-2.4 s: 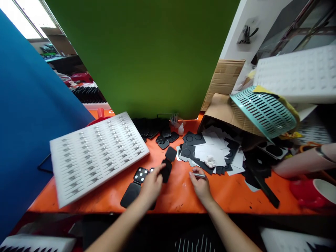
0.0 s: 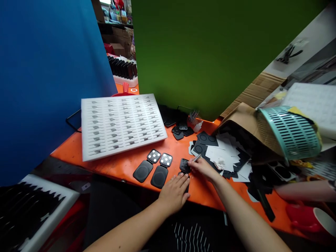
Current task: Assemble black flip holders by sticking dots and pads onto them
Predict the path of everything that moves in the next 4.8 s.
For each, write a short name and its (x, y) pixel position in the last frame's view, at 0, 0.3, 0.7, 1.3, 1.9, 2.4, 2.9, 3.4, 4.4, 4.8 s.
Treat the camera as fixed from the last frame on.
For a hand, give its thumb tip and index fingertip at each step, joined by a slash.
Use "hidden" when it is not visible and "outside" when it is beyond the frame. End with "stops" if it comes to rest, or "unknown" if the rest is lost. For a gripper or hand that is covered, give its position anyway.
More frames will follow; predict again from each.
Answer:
thin silver metal rod: (191, 161) (189, 161) (189, 162) (192, 161) (186, 164) (186, 162) (189, 158) (188, 158) (181, 154) (192, 154)

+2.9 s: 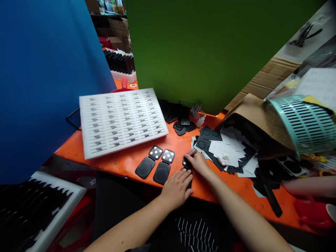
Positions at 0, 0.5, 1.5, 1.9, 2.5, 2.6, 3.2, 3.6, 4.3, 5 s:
thin silver metal rod: (192, 154) (190, 155) (183, 150) (195, 151) (197, 151) (199, 152) (190, 153) stops
left hand: (193, 191)/(193, 175) (193, 191)/(194, 176) (193, 191)/(194, 175) (195, 189)/(194, 176) (193, 179)/(194, 171) stops
right hand: (186, 155)/(187, 157) (184, 157)/(186, 158) (182, 153)/(185, 151) (191, 155)/(192, 156) (194, 150)/(192, 157) (193, 150)/(191, 155) (185, 155)/(185, 157) stops

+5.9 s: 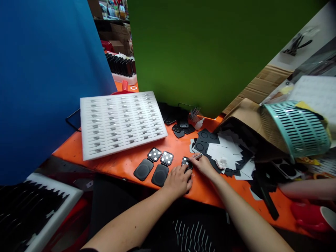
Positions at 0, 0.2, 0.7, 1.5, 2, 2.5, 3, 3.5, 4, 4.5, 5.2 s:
thin silver metal rod: (197, 157) (196, 160) (194, 158) (196, 163) (193, 160) (196, 160) (195, 159) (206, 159) (194, 166) (194, 166) (199, 160)
right hand: (191, 157)/(193, 160) (190, 160)/(191, 162) (189, 160)/(190, 161) (194, 161)/(192, 163) (189, 161)/(189, 164) (193, 159)/(193, 162) (191, 161)/(192, 162) (197, 160)/(197, 163) (190, 168)/(190, 168) (193, 169)/(190, 168) (192, 167)/(195, 169)

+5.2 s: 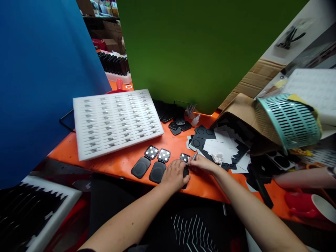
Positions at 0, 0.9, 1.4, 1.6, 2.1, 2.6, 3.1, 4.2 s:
black flip holder: (185, 170) (169, 165) stops
black flip holder: hidden hidden (185, 125) (185, 122) (183, 128) (192, 169) (189, 167) (188, 167)
thin silver metal rod: (195, 156) (207, 160) (205, 167) (204, 167) (213, 167) (214, 166) (192, 154) (187, 156)
left hand: (189, 177)/(186, 165) (179, 177)/(179, 163) (184, 134)/(182, 124) (181, 130)/(181, 122) (186, 125)/(184, 126) (194, 167)/(198, 161) (191, 186)/(195, 175) (191, 186)/(194, 176)
right hand: (189, 162)/(192, 164) (201, 158)/(201, 158) (199, 165)/(198, 167) (200, 164)/(198, 166) (207, 161)/(206, 162) (210, 161)/(207, 163) (188, 155)/(188, 157) (183, 159)/(184, 161)

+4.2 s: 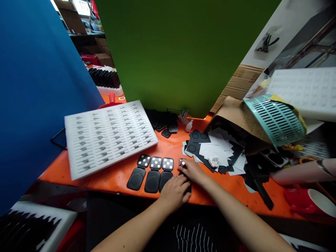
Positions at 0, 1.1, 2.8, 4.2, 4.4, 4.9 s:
thin silver metal rod: (183, 164) (184, 160) hidden (184, 165) (184, 163) (187, 158)

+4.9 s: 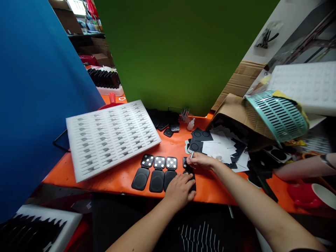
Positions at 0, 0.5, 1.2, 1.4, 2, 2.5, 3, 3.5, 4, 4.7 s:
thin silver metal rod: (191, 156) (187, 158) (187, 156) (191, 158) (194, 157) (192, 154) (197, 159) (194, 165) (193, 164) hidden
right hand: (187, 162)/(189, 165) (183, 159)/(184, 160) (184, 161)/(185, 162) (186, 162)/(188, 164) (191, 158)/(192, 160) (191, 160)/(191, 160) (193, 160)/(194, 163) (191, 166)/(190, 166) (196, 167)/(192, 167) unknown

